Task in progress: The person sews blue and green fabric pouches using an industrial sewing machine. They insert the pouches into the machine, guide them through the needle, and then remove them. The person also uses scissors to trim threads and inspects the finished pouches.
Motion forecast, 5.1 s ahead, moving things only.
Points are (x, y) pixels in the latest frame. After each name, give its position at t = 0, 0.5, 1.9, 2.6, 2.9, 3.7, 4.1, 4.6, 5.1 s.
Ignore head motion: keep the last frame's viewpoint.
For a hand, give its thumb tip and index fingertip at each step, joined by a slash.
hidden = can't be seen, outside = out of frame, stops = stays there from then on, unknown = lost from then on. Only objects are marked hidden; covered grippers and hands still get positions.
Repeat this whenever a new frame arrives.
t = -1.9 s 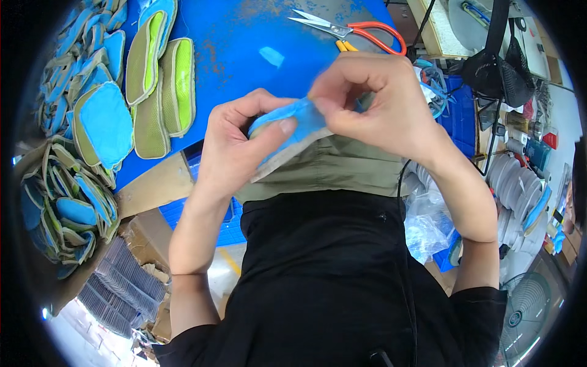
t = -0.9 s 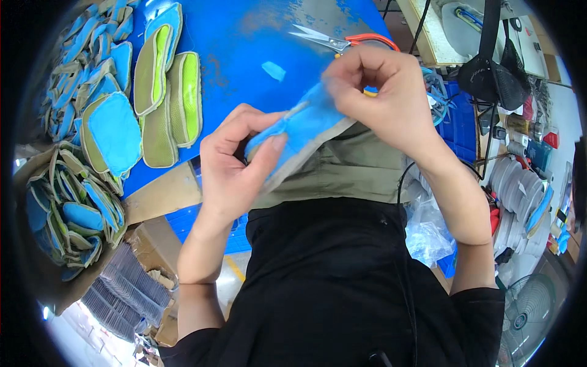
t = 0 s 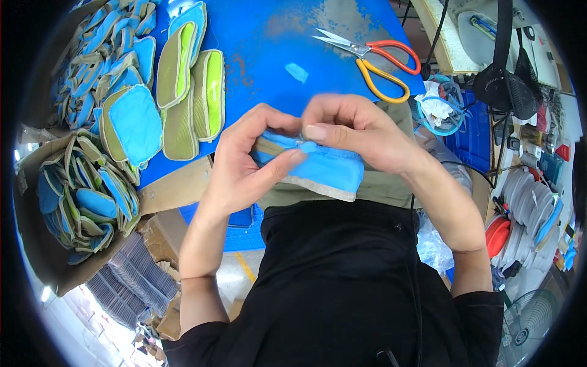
blue and olive fabric pouch: (315, 165) (309, 154) (323, 210) (297, 182) (319, 159) (211, 133) (265, 160) (291, 184) (238, 178)
strip of blue binding tape: hidden hidden hidden (356, 167) (330, 150) (303, 125) (285, 110) (305, 118) (355, 197)
left hand: (300, 151)/(293, 132) (290, 141)/(274, 138) (297, 206)/(275, 194) (272, 227)/(246, 224) (282, 179)/(272, 157) (171, 160)/(168, 148) (230, 152)/(223, 143) (254, 168)/(246, 160) (202, 234)/(182, 227)
right hand: (313, 136)/(304, 138) (338, 102)/(322, 108) (314, 212)/(336, 217) (344, 197)/(362, 191) (357, 158)/(380, 176) (446, 138)/(448, 152) (311, 151)/(285, 82) (304, 140)/(278, 156) (405, 197)/(419, 218)

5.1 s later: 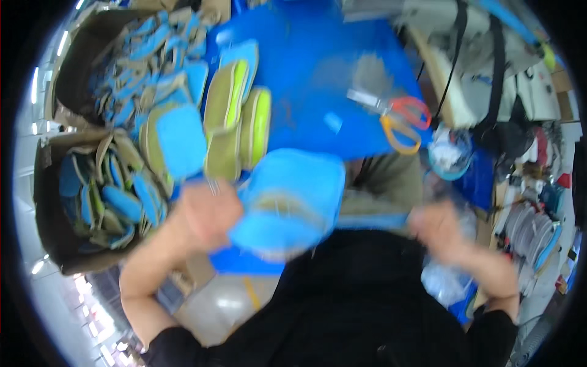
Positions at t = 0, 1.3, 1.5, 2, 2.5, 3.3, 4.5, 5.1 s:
blue and olive fabric pouch: (287, 202) (326, 149) (323, 149) (324, 150) (319, 152) (309, 139) stops
scissors with red and yellow handles: (387, 110) (388, 151) (385, 146) (383, 136) (379, 132) (395, 145) (374, 58) (395, 117)
strip of blue binding tape: (374, 221) (337, 88) (339, 91) (338, 90) (336, 90) (306, 24) outside hidden
left hand: (253, 242)/(239, 234) (328, 119)/(333, 120) (329, 121)/(332, 123) (331, 116)/(327, 125) (330, 115)/(329, 123) (321, 54)/(318, 48) outside/(337, 0) (321, 182)/(318, 170)
right hand: (410, 220)/(421, 238) (390, 167)/(391, 143) (391, 158)/(388, 138) (391, 148)/(384, 127) (385, 148)/(379, 124) (388, 168)/(387, 138) (382, 28)/(358, 27) (391, 135)/(404, 114)

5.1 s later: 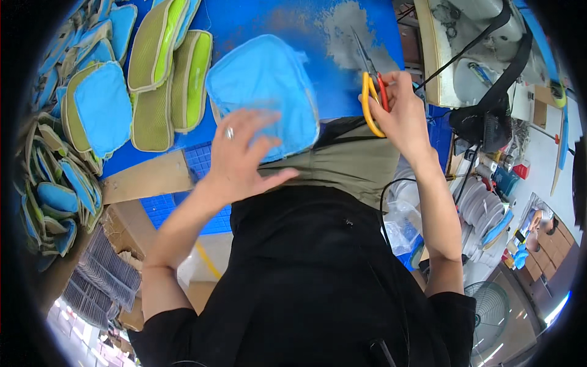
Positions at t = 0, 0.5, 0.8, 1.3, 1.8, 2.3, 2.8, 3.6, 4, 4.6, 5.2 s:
blue and olive fabric pouch: (263, 95) (261, 106) (261, 93) (260, 111) (282, 43) outside outside outside outside outside outside
scissors with red and yellow handles: (371, 78) (346, 54) stops
left hand: (278, 150)/(276, 138) (211, 87)/(198, 42) (218, 92)/(240, 85) (214, 78)/(243, 72) outside outside outside unknown
right hand: (366, 99)/(385, 78) (312, 119)/(310, 92) (289, 98)/(302, 77) (288, 106)/(281, 84) (330, 93)/(316, 45) outside outside outside outside outside (382, 9)/outside

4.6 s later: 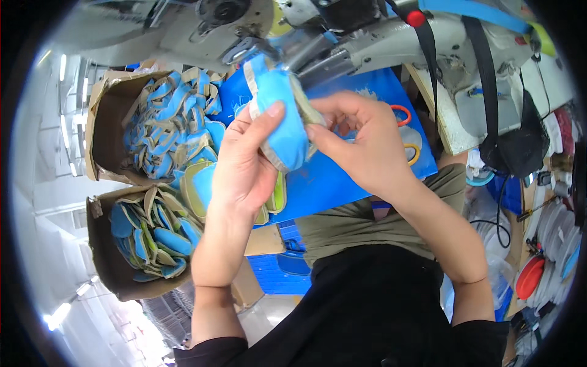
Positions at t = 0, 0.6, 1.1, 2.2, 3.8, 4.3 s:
blue and olive fabric pouch: (283, 115) (283, 102) (286, 97) (275, 115) (282, 107) (284, 98)
left hand: (276, 106)/(286, 97) (293, 106)/(306, 105) (303, 101)/(316, 105) (264, 96)/(281, 88) (273, 89)/(277, 79) (295, 92)/(283, 80)
right hand: (310, 134)/(309, 114) (322, 132)/(315, 109) (325, 128)/(318, 108) (306, 109)/(305, 93) (305, 106)/(305, 97) (314, 110)/(311, 96)

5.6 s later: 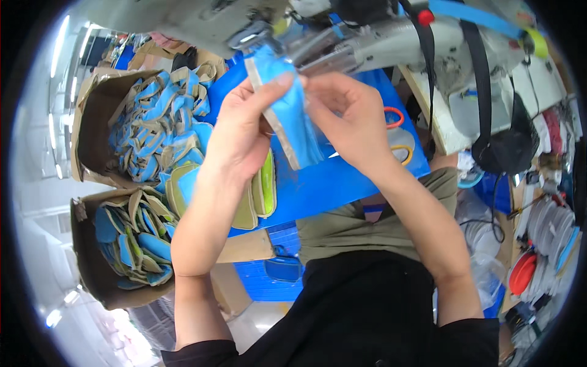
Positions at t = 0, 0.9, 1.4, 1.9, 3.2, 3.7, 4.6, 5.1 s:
blue and olive fabric pouch: (285, 108) (283, 103) (296, 113) (303, 117) (309, 110) (301, 117) (289, 104) (280, 72)
left hand: (287, 80)/(291, 77) (291, 86)/(279, 67) (301, 81)/(280, 57) (297, 72)/(281, 52) (280, 69)/(269, 48) (276, 64)/(268, 48) (262, 32)/(267, 30) (242, 75)/(259, 69)
right hand: (304, 102)/(305, 90) (295, 118)/(299, 102) (312, 123)/(309, 107) (311, 111)/(305, 85) (344, 85)/(343, 81) (304, 94)/(297, 89) (313, 92)/(298, 88) unknown

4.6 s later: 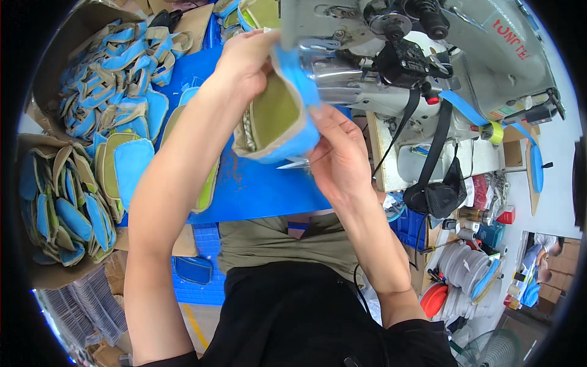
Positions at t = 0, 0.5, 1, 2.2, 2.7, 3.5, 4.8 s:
blue and olive fabric pouch: (280, 108) (289, 78) (282, 68) (249, 151) (260, 150) (275, 189) (289, 289)
scissors with red and yellow handles: (306, 163) (306, 163) (306, 163) (298, 179) (310, 174) (323, 144) (323, 144)
left hand: (283, 32)/(285, 32) (255, 63)/(269, 65) (302, 103)/(295, 101) (257, 174)/(255, 174) (281, 177)/(277, 174) (244, 162)/(251, 147) (285, 296)/(291, 275)
right hand: (319, 110)/(304, 100) (526, 131)/(530, 119) (555, 90)/(545, 83) (296, 206)/(304, 168) (302, 194)/(314, 162) (294, 168)/(297, 158) (271, 268)/(290, 262)

